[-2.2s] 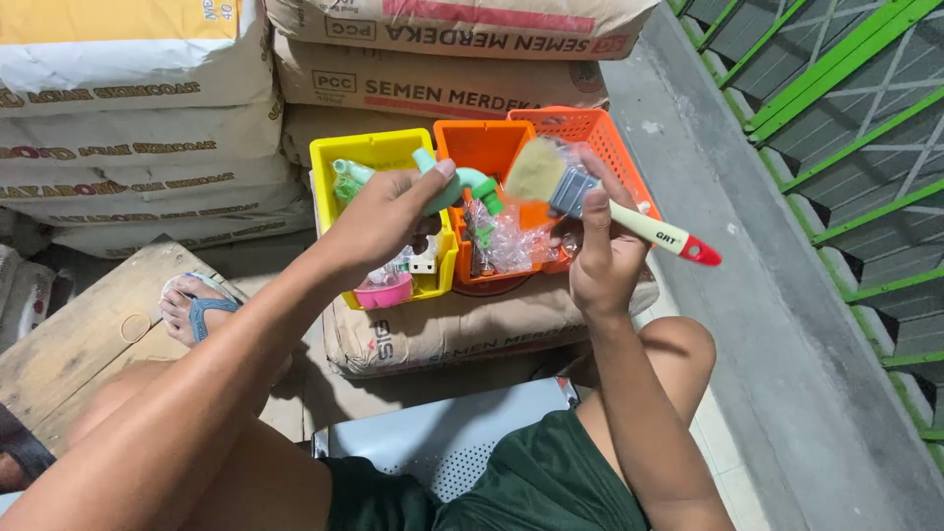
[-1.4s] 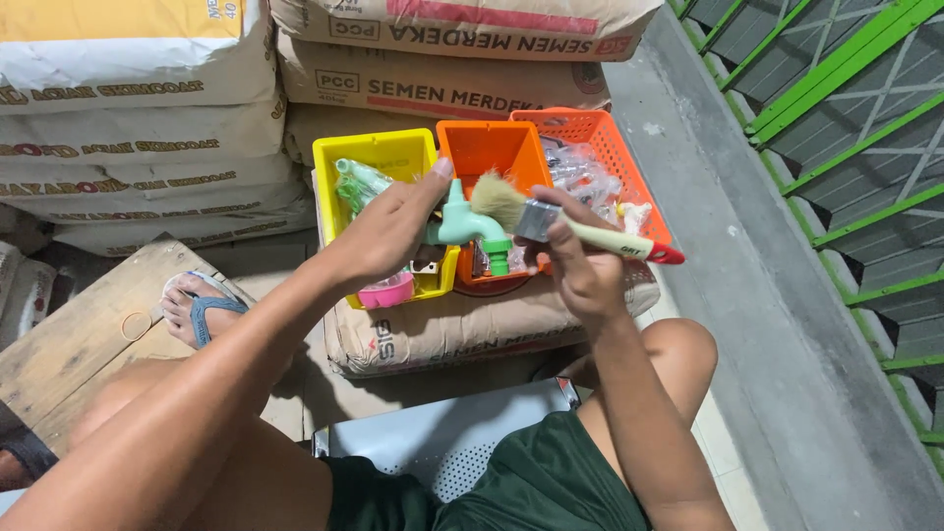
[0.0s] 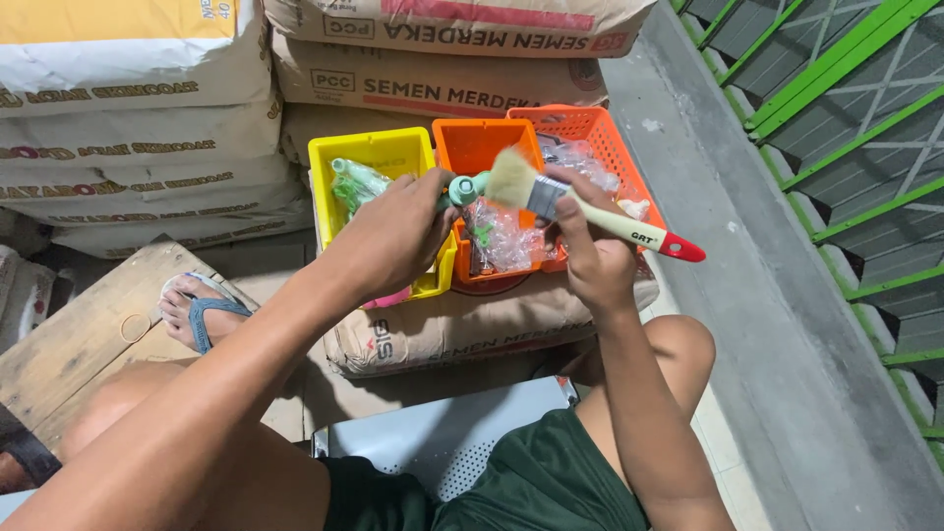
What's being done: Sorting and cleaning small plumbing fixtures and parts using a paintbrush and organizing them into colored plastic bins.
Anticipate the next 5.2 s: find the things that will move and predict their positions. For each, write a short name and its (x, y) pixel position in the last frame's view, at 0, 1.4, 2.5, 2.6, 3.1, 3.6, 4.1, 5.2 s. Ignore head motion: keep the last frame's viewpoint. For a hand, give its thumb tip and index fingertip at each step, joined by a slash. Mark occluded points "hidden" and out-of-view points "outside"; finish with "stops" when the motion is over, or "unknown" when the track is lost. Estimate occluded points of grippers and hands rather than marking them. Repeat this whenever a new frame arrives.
mint green plastic faucet: (460, 192) (455, 201) (466, 207) (466, 205) (469, 181) (454, 188) (441, 214) (440, 255)
paintbrush with red-tipped cream handle: (588, 209) (574, 211) (579, 217) (582, 223) (598, 217) (588, 215) (552, 231) (558, 248)
left hand: (447, 214)/(450, 192) (454, 225)/(462, 214) (457, 221)/(462, 193) (457, 222)/(458, 192) (452, 198)/(446, 162) (446, 168)/(457, 160) (435, 158)/(461, 213) (452, 193)/(462, 251)
right hand: (565, 199)/(550, 169) (567, 198)/(553, 161) (554, 202)/(539, 171) (552, 201)/(533, 177) (585, 195)/(555, 181) (576, 196)/(561, 163) (536, 224)/(539, 175) (531, 240)/(511, 205)

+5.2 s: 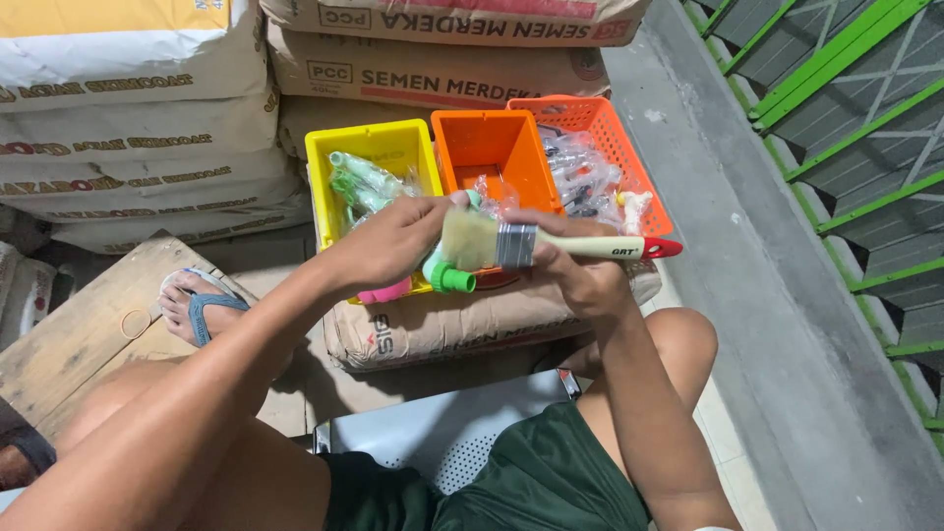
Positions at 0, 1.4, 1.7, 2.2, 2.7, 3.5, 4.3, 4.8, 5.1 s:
mint green plastic faucet: (441, 252) (437, 235) (449, 213) (448, 213) (440, 190) (435, 189) (454, 219) (437, 191) (436, 183)
paintbrush with red-tipped cream handle: (561, 245) (556, 248) (571, 224) (592, 210) (602, 206) (546, 228) (550, 218) stops
left hand: (453, 189)/(463, 248) (444, 176)/(450, 223) (450, 192)/(449, 225) (458, 230)/(451, 214) (463, 203)/(455, 205) (437, 221)/(441, 183) (437, 242)/(448, 213) (440, 222)/(434, 188) (437, 203)/(433, 192)
right hand: (533, 237)/(513, 201) (524, 239)/(504, 203) (545, 214)/(530, 173) (584, 194)/(562, 158) (598, 197)/(579, 155) (521, 213)/(506, 175) (521, 209)/(510, 165) stops

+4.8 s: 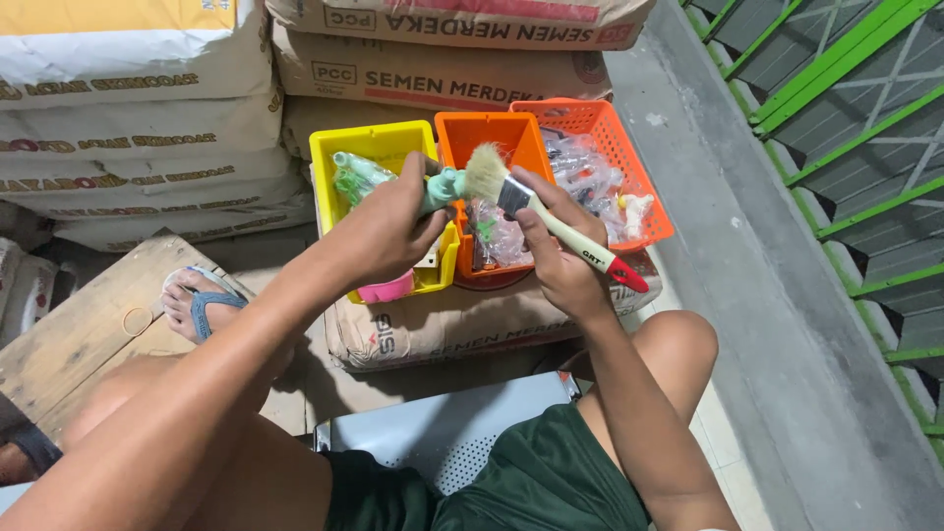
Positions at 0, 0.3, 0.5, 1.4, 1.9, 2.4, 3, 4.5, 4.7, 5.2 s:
mint green plastic faucet: (441, 189) (441, 180) (443, 188) (460, 166) (473, 171) (475, 168) (448, 176) (448, 166) (453, 169) (454, 158)
paintbrush with red-tipped cream handle: (552, 217) (554, 216) (553, 223) (606, 195) (548, 217) (561, 211) (568, 201) (538, 221) (537, 231) (537, 234)
left hand: (443, 220)/(438, 186) (441, 201)/(437, 189) (451, 188)/(449, 203) (453, 187)/(441, 160) (494, 167)/(479, 169) (466, 125)/(474, 150) (463, 144)/(484, 119) (452, 107)/(482, 160) (459, 104)/(497, 167) (448, 119)/(472, 166)
right hand: (526, 206)/(519, 168) (527, 205)/(519, 166) (522, 215)/(511, 179) (599, 175)/(568, 155) (544, 194)/(502, 196) (568, 189)/(512, 179) (554, 195)/(557, 144) (515, 217)/(500, 173) (499, 225)/(486, 183) (506, 228)/(495, 187)

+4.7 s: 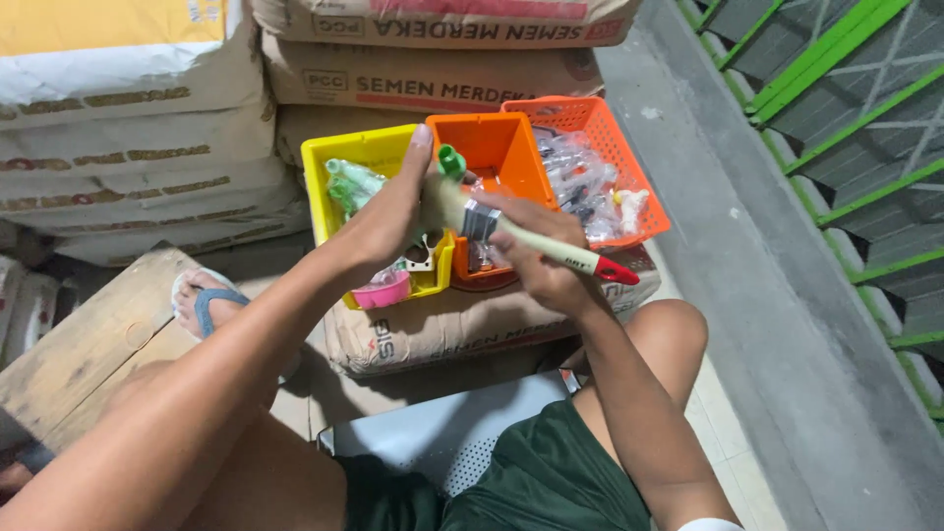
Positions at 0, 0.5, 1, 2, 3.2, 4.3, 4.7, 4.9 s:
mint green plastic faucet: (441, 177) (442, 165) (434, 179) (437, 171) (463, 178) (460, 203) stops
paintbrush with red-tipped cream handle: (527, 236) (527, 238) (530, 223) (525, 231) (588, 198) stops
left hand: (441, 113)/(486, 172) (433, 128)/(461, 172) (424, 123)/(457, 165) (426, 155)/(453, 150) (456, 182)/(468, 191) (450, 206)/(446, 209) (452, 215)/(447, 210) (454, 217)/(449, 201)
right hand: (488, 231)/(473, 190) (496, 234)/(484, 193) (504, 216)/(496, 170) (500, 219)/(489, 188) (592, 183)/(554, 157) (554, 186)/(533, 159) (545, 197)/(520, 170) (555, 186)/(530, 160)

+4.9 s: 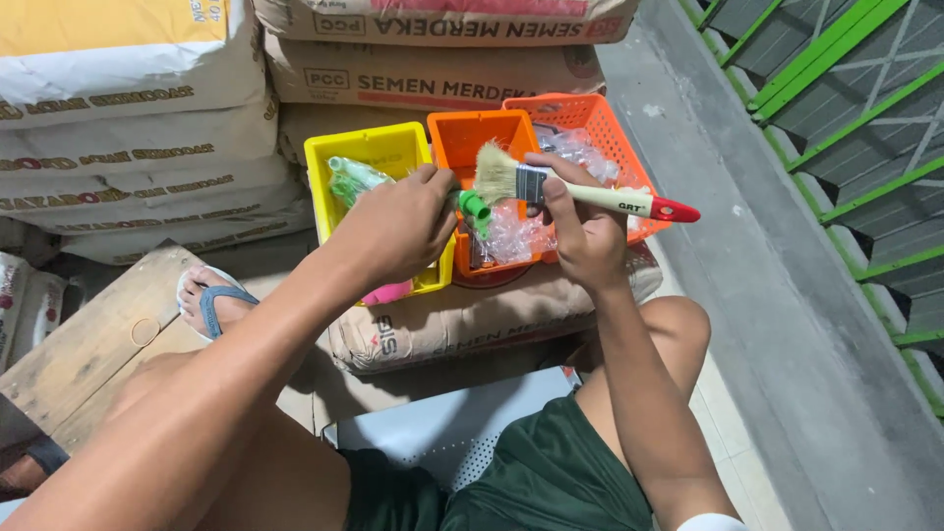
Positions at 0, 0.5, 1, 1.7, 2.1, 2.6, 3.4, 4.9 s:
mint green plastic faucet: (463, 202) (468, 204) (474, 206) (455, 190) (448, 178) (435, 163) (451, 185) (457, 197)
paintbrush with red-tipped cream handle: (581, 193) (574, 204) (583, 202) (575, 196) (553, 224) (537, 225) (574, 203) (578, 198)
left hand: (455, 211)/(451, 196) (467, 214)/(464, 198) (466, 210)/(459, 195) (453, 171)/(457, 173) (438, 178)/(450, 183) (434, 164)/(442, 168) (470, 206)/(463, 195) (448, 160)/(463, 202)
right hand: (555, 179)/(530, 154) (542, 187)/(514, 163) (554, 188)/(531, 162) (554, 183)/(544, 142) (514, 215)/(488, 188) (512, 222)/(485, 191) (547, 192)/(529, 161) (550, 187)/(525, 154)

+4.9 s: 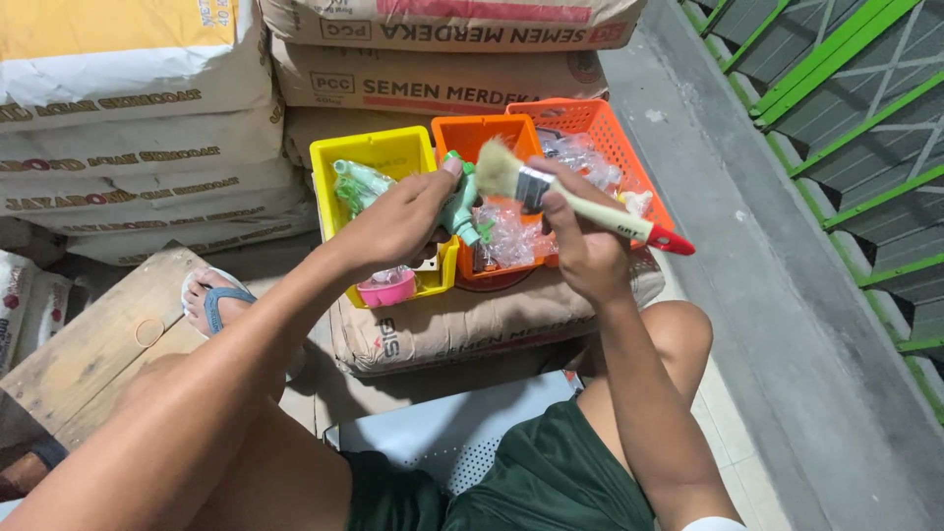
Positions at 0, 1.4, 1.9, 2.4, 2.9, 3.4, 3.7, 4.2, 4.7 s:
mint green plastic faucet: (460, 201) (449, 165) (450, 149) (458, 160) (467, 192) (472, 173) (460, 171) (469, 177) (463, 164)
paintbrush with red-tipped cream handle: (581, 202) (564, 215) (559, 231) (564, 221) (586, 201) (581, 218) (593, 204) (591, 197) (580, 207)
left hand: (451, 164)/(466, 205) (446, 182)/(440, 146) (447, 172)/(441, 143) (452, 181)/(461, 164) (459, 163)/(462, 216) (455, 173)/(470, 201) (465, 186)/(461, 168) (463, 182)/(460, 175) (458, 175)/(461, 164)
right hand: (553, 192)/(529, 159) (537, 203)/(514, 170) (523, 221)/(498, 193) (535, 209)/(519, 177) (563, 189)/(551, 156) (549, 203)/(524, 175) (566, 183)/(542, 161) (568, 183)/(551, 151) (549, 188)/(527, 167)

